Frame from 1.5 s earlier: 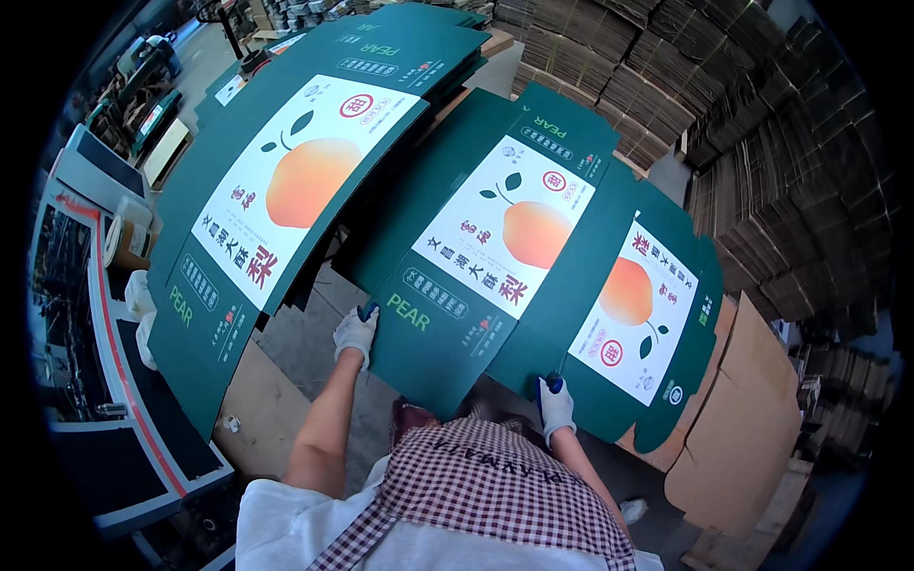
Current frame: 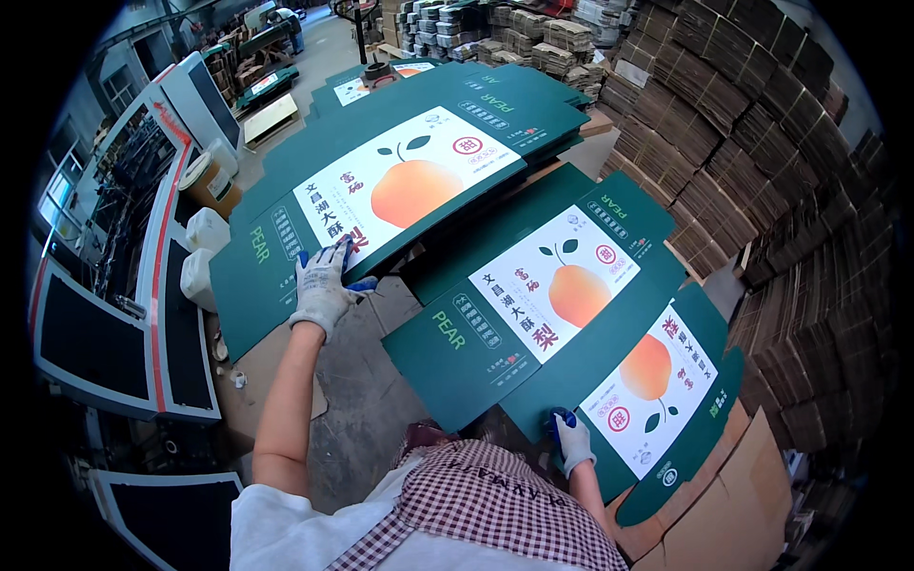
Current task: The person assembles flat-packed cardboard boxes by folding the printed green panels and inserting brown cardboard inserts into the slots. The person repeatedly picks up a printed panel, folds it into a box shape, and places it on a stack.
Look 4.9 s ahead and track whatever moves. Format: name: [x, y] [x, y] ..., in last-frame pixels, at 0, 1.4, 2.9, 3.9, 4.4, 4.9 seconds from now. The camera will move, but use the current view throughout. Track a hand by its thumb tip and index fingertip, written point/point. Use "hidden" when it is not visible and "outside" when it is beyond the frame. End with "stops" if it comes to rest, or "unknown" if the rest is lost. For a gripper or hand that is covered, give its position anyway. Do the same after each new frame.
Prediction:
green printed box panel with PEAR lettering: [400, 186] [466, 231] [572, 248] [565, 274] stops
green printed box panel with rounded flaps and brown back: [728, 507] [728, 507] [728, 507] [720, 528] [712, 547] [841, 457]
left hand: [372, 284]/[342, 243] [467, 374]/[472, 346] [548, 368]/[551, 322] [608, 418]/[621, 387] [619, 444]/[633, 416] [708, 418]/[706, 418]
right hand: [556, 417]/[553, 416] [496, 278]/[495, 267] [624, 317]/[638, 319] outside/[660, 567] outside outside

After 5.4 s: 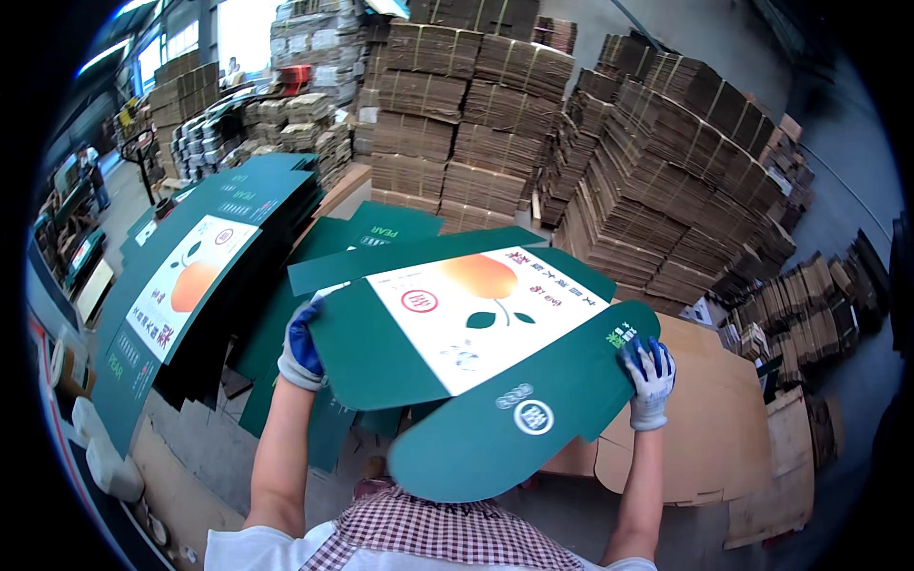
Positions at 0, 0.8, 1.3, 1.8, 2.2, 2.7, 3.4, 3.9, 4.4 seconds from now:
green printed box panel with rounded flaps and brown back: [474, 317] [491, 340] [473, 317] [469, 306] [467, 306] [468, 301] [469, 303] [466, 308] [460, 311]
left hand: [319, 306]/[343, 289] [457, 467]/[457, 451] [387, 358]/[394, 333] [396, 307]/[394, 284] [390, 279]/[393, 266] [411, 271]/[413, 254] [414, 275]/[416, 261] [413, 277]/[415, 264] [412, 282]/[414, 270]
right hand: [636, 367]/[629, 351] [434, 419]/[436, 411] [405, 406]/[416, 390] [398, 395]/[411, 388] [396, 394]/[407, 388] [405, 384]/[415, 383] [403, 390]/[414, 386] [403, 397]/[414, 393] [400, 399]/[412, 392]

